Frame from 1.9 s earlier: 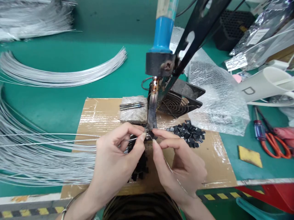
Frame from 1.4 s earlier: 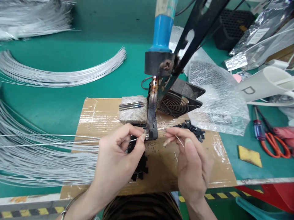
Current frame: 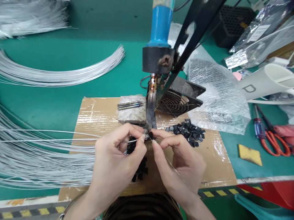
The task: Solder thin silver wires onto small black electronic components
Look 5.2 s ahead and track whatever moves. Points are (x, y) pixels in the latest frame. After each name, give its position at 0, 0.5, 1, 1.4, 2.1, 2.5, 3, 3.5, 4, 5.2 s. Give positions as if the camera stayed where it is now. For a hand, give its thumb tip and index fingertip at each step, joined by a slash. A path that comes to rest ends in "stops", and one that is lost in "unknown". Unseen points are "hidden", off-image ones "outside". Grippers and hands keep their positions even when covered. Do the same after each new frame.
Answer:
pair of thin silver wires: (64, 136) (65, 136) (62, 136) (61, 136) (60, 135) (58, 136) (57, 136) (59, 135) (57, 138) hidden
short piece of solder wire: (170, 163) (170, 163) (170, 163) (169, 162) (170, 163) (169, 163) (170, 163) (169, 163) hidden (218, 152)
left hand: (142, 136)/(144, 144) (144, 136)/(145, 142) (143, 136)/(146, 141) (143, 136)/(146, 141) (143, 136)/(146, 142) (142, 137)/(145, 143) (142, 137)/(146, 143) (142, 137)/(146, 144) (139, 140)/(142, 145) (100, 76)/(96, 74)
right hand: (155, 145)/(157, 151) (154, 144)/(158, 151) (155, 144)/(158, 150) (155, 144)/(158, 149) (153, 146)/(156, 149) (153, 145)/(156, 149) (153, 145)/(156, 149) (153, 145)/(155, 149) (173, 138)/(176, 139) (230, 145)/(202, 141)

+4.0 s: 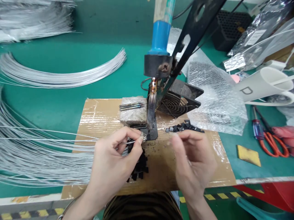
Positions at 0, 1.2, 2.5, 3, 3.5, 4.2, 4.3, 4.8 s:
short piece of solder wire: hidden (217, 152) hidden hidden (177, 172) (170, 178) (170, 178) (170, 181)
few thin silver wires: hidden hidden hidden (41, 88) (26, 144) (50, 164) (50, 164) (51, 162)
left hand: (140, 139)/(143, 144) (103, 78)/(99, 76) (107, 79)/(104, 73) (86, 73)/(87, 77) (72, 155)/(72, 164) (90, 177)/(87, 191) (91, 177)/(88, 190) (135, 172)/(143, 168)
right hand: (173, 138)/(176, 139) (228, 145)/(202, 141) (210, 140)/(194, 142) (219, 145)/(200, 144) (157, 163)/(153, 161) (138, 173)/(144, 176) (139, 173)/(146, 175) (147, 164)/(148, 175)

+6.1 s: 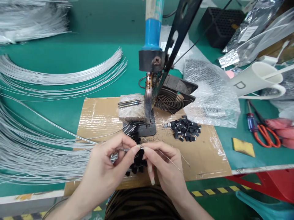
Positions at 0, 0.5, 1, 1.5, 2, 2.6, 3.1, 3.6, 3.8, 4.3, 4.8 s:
right hand: (146, 149)/(141, 149) (147, 150)/(144, 155) (149, 148)/(145, 154) (150, 146)/(145, 152) (150, 146)/(147, 159) (148, 147)/(143, 148) (148, 149)/(146, 154) (150, 148)/(147, 153) (150, 148)/(147, 152) (151, 148)/(148, 151) (154, 146)/(146, 148)

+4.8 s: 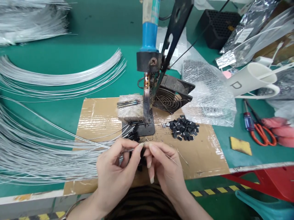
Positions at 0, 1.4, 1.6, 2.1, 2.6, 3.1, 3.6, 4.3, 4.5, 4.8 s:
short piece of solder wire: (170, 158) (181, 164) (182, 164) (178, 163) (177, 163) (174, 159) (171, 156) (172, 150) stops
few thin silver wires: (69, 133) (72, 134) (72, 134) (76, 133) (76, 132) (77, 129) (78, 125) (78, 120) stops
small black electronic component: hidden (165, 127) (164, 127) (148, 148) (148, 148) (150, 144) (148, 135) (147, 127) stops
left hand: (138, 147)/(137, 149) (137, 146)/(136, 150) (137, 147)/(136, 151) (143, 149)/(145, 153) (144, 147)/(147, 153) (144, 144)/(145, 150) (143, 135)/(143, 140) (142, 129)/(143, 133) (142, 128)/(142, 131) (142, 128)/(143, 130)
right hand: (152, 145)/(145, 147) (166, 131)/(163, 131) (166, 131)/(163, 132) (151, 143)/(147, 143) (150, 143)/(146, 145) unknown

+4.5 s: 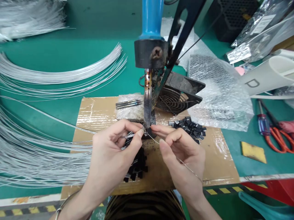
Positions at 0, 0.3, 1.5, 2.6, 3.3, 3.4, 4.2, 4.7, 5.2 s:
short piece of solder wire: (178, 159) (177, 159) (176, 159) (174, 161) (174, 162) (174, 162) (174, 164) stops
right hand: (159, 141)/(164, 152) (159, 140)/(164, 150) (158, 140)/(162, 151) (156, 142)/(160, 152) (156, 143)/(159, 151) (156, 143)/(159, 152) (155, 144)/(157, 152) stops

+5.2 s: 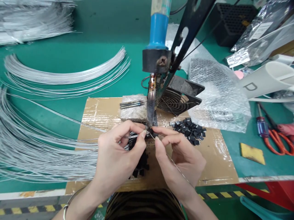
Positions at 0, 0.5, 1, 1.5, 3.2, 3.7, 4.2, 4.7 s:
short piece of solder wire: (174, 163) (174, 162) (173, 162) (174, 163) (183, 170) (183, 170) hidden hidden
few thin silver wires: (76, 122) (76, 122) (75, 122) (75, 122) (67, 138) (60, 143) (76, 136) hidden
small black electronic component: (150, 132) (150, 132) (151, 132) (151, 132) (139, 146) (133, 143) hidden hidden
short piece of solder wire: hidden hidden hidden hidden hidden hidden outside (246, 171)
left hand: (143, 133)/(145, 137) (144, 133)/(146, 137) (143, 134)/(147, 138) (143, 134)/(147, 139) (130, 148)/(130, 152) (124, 150)/(126, 152) (122, 144)/(120, 139) (89, 111)/(90, 109)

